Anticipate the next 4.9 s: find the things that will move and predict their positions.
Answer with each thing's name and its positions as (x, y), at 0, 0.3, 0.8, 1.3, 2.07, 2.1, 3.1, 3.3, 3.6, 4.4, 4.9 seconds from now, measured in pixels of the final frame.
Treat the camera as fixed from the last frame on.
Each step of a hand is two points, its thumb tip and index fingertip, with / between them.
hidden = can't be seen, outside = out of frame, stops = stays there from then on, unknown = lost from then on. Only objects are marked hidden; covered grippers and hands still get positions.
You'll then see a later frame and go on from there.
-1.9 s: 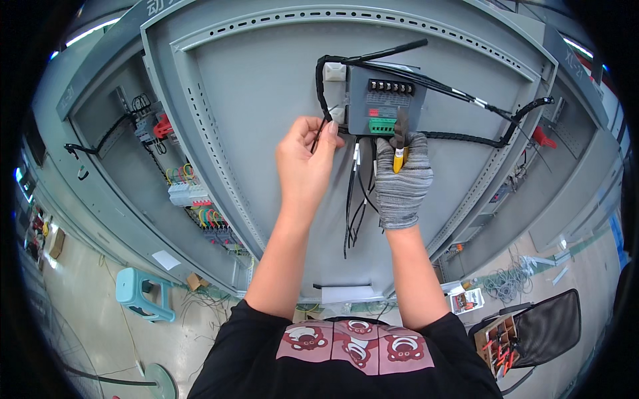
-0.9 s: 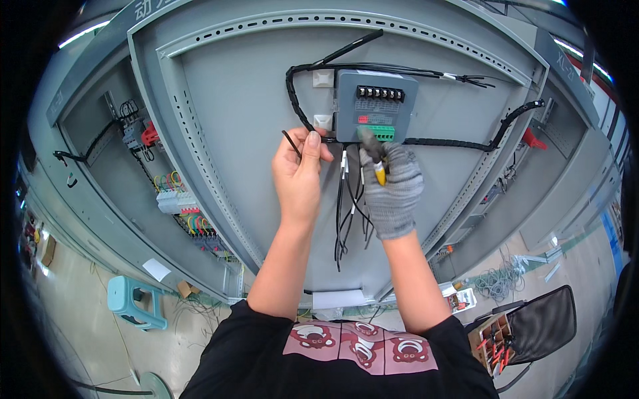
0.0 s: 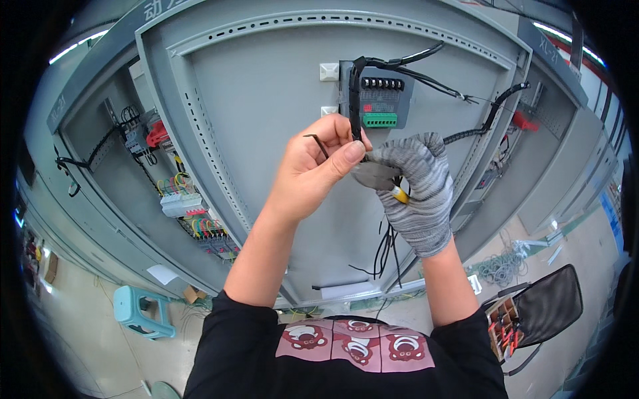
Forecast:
yellow-handled cutting pliers: (386, 182) (387, 174) (384, 204) (367, 187) (363, 68) (361, 66) (323, 62) (335, 57) (350, 52) (320, 55) (444, 145)
black wrapped wire harness: (356, 135) (347, 129) (355, 130) (340, 137) (340, 121) (341, 119) (331, 113) (331, 114) (332, 114) (329, 112) (317, 110)
black cable tie: (323, 151) (314, 151) (321, 139) (304, 149) (315, 143) (317, 144) (320, 136) (321, 139) (320, 138) (313, 136) (295, 137)
left hand: (362, 144)/(363, 140) (351, 140)/(356, 139) (350, 135)/(358, 140) (335, 137)/(345, 133) (337, 125)/(343, 122) (337, 125)/(344, 122) (338, 129)/(324, 118) (337, 127)/(324, 115) (338, 127)/(326, 117) (331, 124)/(321, 117) (323, 122)/(311, 115)
right hand: (378, 177)/(385, 158) (385, 177)/(385, 154) (392, 177)/(369, 162) (380, 171)/(361, 157) (369, 80)/(371, 55) (367, 78)/(369, 55) (357, 52)/(331, 36) (366, 53)/(345, 36) (370, 58)/(358, 37) (367, 55)/(349, 30) (420, 141)/(426, 132)

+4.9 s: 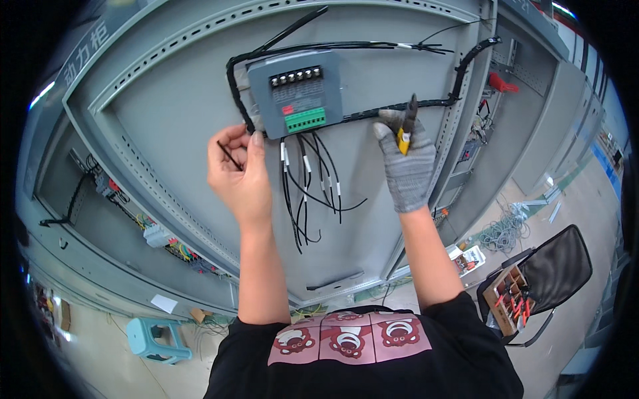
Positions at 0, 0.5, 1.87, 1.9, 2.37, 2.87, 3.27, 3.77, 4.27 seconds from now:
yellow-handled cutting pliers: (407, 127) (396, 125) outside outside outside hidden hidden hidden hidden
black wrapped wire harness: (248, 122) (242, 125) (247, 127) (247, 127) (244, 130) (247, 124) (244, 109) (249, 130) (250, 140)
black cable tie: (231, 157) (229, 164) (234, 167) (233, 168) (227, 171) (237, 159) (246, 149) (319, 183) (276, 170)
left hand: (257, 133)/(243, 128) (252, 140)/(239, 135) (256, 145)/(244, 140) (255, 144)/(243, 140) (251, 145)/(239, 142) (261, 141)/(250, 135) (266, 133)/(254, 128) (271, 135)/(259, 130) (261, 179)/(255, 168)
right hand: (377, 128)/(383, 116) (374, 126)/(376, 124) outside outside outside unknown

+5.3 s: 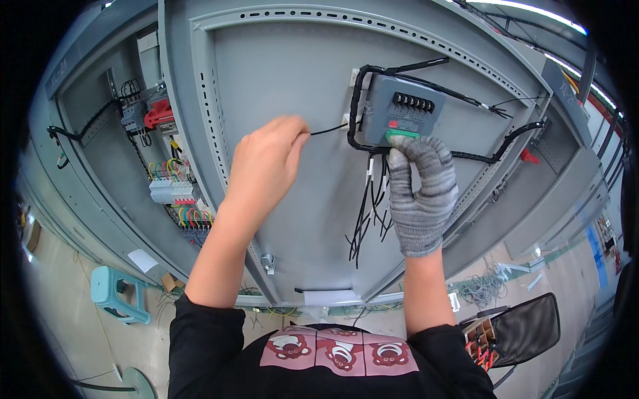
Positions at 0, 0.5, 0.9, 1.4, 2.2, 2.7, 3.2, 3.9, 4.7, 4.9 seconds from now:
black wrapped wire harness: (351, 135) (352, 134) (350, 132) (351, 136) (343, 122) (343, 122) (343, 122) (346, 141) (351, 127) (353, 128)
black cable tie: (324, 132) (339, 123) (345, 122) (335, 121) (332, 147) (335, 147) (335, 150) (360, 160) (355, 162) (347, 155)
left hand: (300, 135)/(298, 133) (324, 123)/(319, 122) (335, 125)/(330, 124) (326, 125)/(323, 121) (325, 148)/(336, 135) (328, 152)/(330, 152) (312, 159)/(308, 158) (342, 129)/(351, 120) (333, 110)/(351, 106) (334, 112)/(354, 108)
right hand: (397, 153)/(398, 141) (380, 139)/(371, 119) (381, 144)/(362, 129) (381, 154)/(366, 150) (354, 148)/(351, 139) (346, 159)/(343, 145) (365, 148)/(361, 137) (381, 165)/(368, 167) (362, 170)/(357, 162) (379, 175)/(381, 160)

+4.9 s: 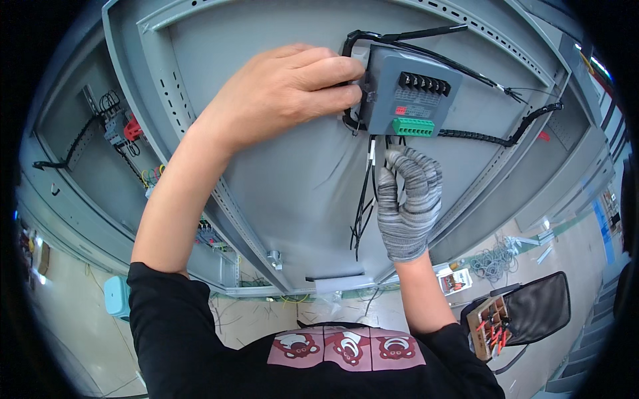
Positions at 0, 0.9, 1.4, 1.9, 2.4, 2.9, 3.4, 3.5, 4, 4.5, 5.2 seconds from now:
black wrapped wire harness: (347, 117) (356, 112) (357, 113) (356, 106) (359, 108) (360, 110) (360, 113) (365, 108) (363, 105) (354, 106) (355, 100)
black cable tie: (341, 158) (341, 158) (341, 158) (341, 158) (341, 158) (372, 132) (362, 144) (340, 149) (345, 138) (346, 153) (348, 177)
left hand: (324, 99)/(347, 92) (338, 103)/(347, 92) (344, 98)/(351, 89) (340, 89)/(353, 84) (344, 101)/(356, 86) (347, 100)/(357, 86) (343, 101)/(355, 86) (346, 98)/(358, 84) (347, 98)/(356, 85) (343, 103)/(354, 83) (352, 64)/(349, 46)
right hand: (383, 167)/(384, 151) (371, 166)/(355, 129) (374, 167)/(361, 130) (364, 165)/(354, 129) (367, 167)/(361, 133) (374, 152)/(360, 141) (377, 154)/(360, 139) (345, 158)/(330, 143) (343, 151)/(329, 140) (345, 145)/(332, 133) (401, 42)/(399, 18)

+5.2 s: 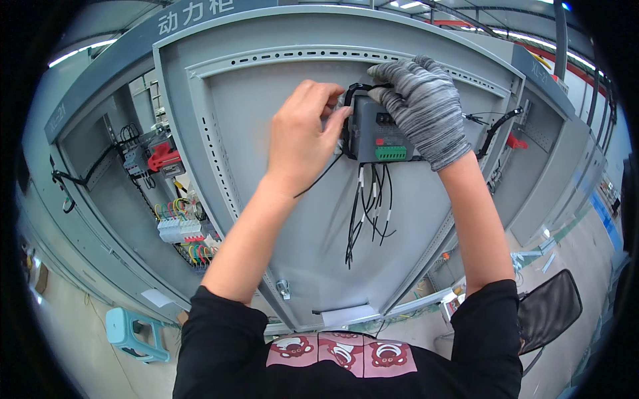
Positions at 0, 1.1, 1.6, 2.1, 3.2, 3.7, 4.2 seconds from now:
black wrapped wire harness: (346, 138) (343, 121) (338, 120) (341, 121) (349, 118) (355, 134) (347, 138)
left hand: (343, 111)/(340, 97) (343, 108)/(340, 103) (341, 104)/(337, 97) (343, 124)/(335, 111) (344, 121)/(343, 102) (340, 114)/(352, 94) (274, 128)/(267, 101)
right hand: (377, 90)/(374, 71) (387, 96)/(361, 84) (384, 96)/(355, 84) (359, 96)/(355, 86) (388, 93)/(375, 84) (438, 108)/(433, 95) (456, 230)/(457, 223)

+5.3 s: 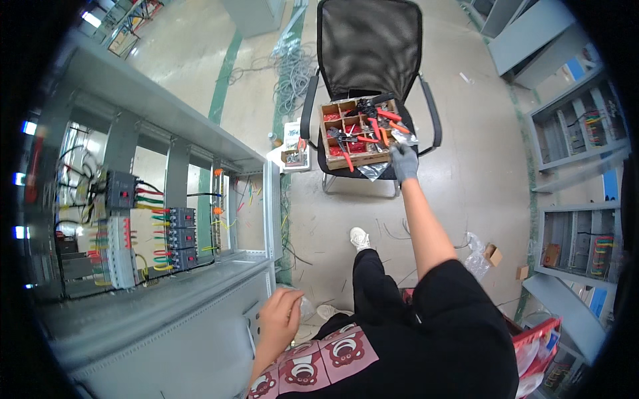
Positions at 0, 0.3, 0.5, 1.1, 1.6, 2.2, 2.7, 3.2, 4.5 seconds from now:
left hand: (298, 303)/(300, 297) (310, 266)/(311, 259) (311, 250)/(311, 244) (295, 227)/(296, 217) (160, 329)/(150, 324) unknown
right hand: (392, 149)/(392, 148) (371, 112)/(371, 110) (354, 105)/(354, 99) (356, 90)/(355, 91) (139, 286)/(145, 270) outside outside unknown

